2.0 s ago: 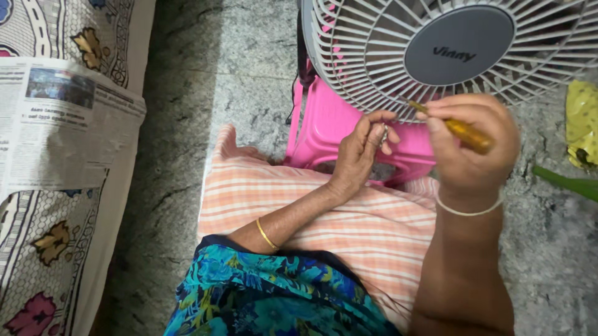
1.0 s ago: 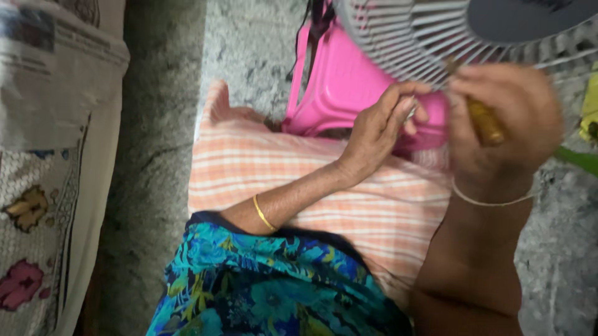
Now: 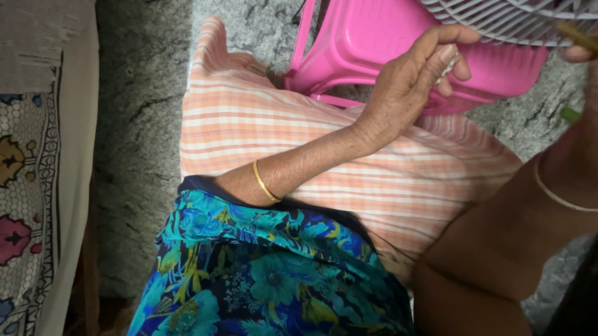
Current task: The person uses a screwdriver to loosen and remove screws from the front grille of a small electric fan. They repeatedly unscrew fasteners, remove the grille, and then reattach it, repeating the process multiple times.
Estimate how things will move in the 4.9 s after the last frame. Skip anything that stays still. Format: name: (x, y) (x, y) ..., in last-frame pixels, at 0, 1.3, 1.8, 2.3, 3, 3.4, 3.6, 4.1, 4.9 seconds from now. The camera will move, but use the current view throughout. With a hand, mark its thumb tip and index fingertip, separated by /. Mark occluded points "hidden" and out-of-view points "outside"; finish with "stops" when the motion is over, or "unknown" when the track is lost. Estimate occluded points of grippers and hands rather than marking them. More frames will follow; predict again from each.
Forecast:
amber-handled screwdriver: (579, 36) (538, 52) (558, 56) (552, 60) (584, 65) (585, 69) (556, 84) (530, 88) outside
small crumpled grey-white wad: (448, 66) (436, 96) (435, 78) (432, 72) (434, 78) (435, 82) (437, 83) (438, 89) (454, 112)
left hand: (452, 52)/(470, 41) (444, 78)/(457, 89) (438, 64)/(451, 50) (435, 55)/(447, 34) (437, 57)/(457, 50) (439, 61)/(458, 58) (441, 62)/(460, 57) (438, 65)/(459, 63) (460, 111)/(471, 111)
right hand: (569, 62)/(566, 55) (523, 44)/(530, 37) (536, 59)/(546, 48) (532, 63)/(535, 55) (575, 66)/(559, 61) outside/(586, 58) (546, 96)/(541, 91) (534, 82)/(534, 79) outside

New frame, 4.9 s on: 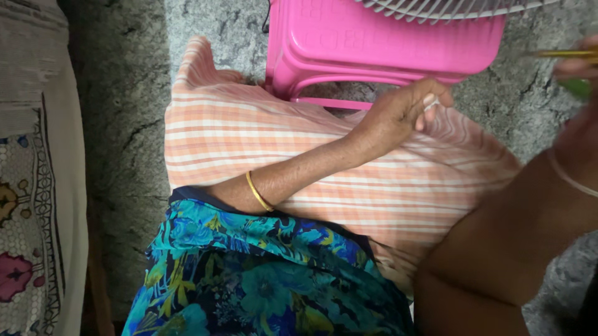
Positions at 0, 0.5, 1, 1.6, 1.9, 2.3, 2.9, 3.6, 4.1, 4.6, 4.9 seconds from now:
amber-handled screwdriver: (577, 54) (541, 61) (506, 68) outside (536, 33) outside outside (557, 45) (589, 37) (576, 34) outside
small crumpled grey-white wad: (433, 104) (416, 80) (422, 72) (428, 64) (429, 61) (430, 62) (428, 64) (424, 66) (425, 66) (424, 71) (431, 67)
left hand: (439, 102)/(450, 101) (418, 62)/(434, 68) (420, 65)/(443, 52) (423, 55)/(443, 45) (424, 52)/(442, 42) (425, 50)/(445, 43) (424, 51)/(442, 47) (421, 53)/(437, 49) (422, 53)/(439, 48) (423, 58)/(440, 54) (428, 54)/(446, 50)
right hand: (579, 47)/(561, 53) (588, 29)/(572, 32) (507, 62)/(508, 66) outside (546, 14)/(567, 10) outside outside (546, 32)/(562, 27) (595, 14)/outside (564, 24)/(568, 29) outside

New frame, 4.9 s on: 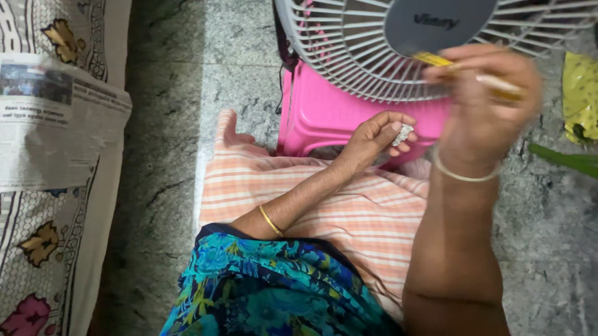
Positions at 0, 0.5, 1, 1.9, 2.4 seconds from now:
amber-handled screwdriver: (471, 75) (398, 66) (398, 85) (373, 94) (432, 81)
small crumpled grey-white wad: (403, 134) (399, 132) (395, 131) (344, 96) (309, 72)
left hand: (399, 126)/(411, 123) (398, 123)/(409, 120) (392, 121)/(403, 120) (367, 110)/(378, 106) (306, 76)/(311, 63)
right hand: (462, 63)/(465, 63) (383, 76)/(393, 67) (388, 92)/(394, 86) (367, 95)/(366, 95) (424, 81)/(434, 73)

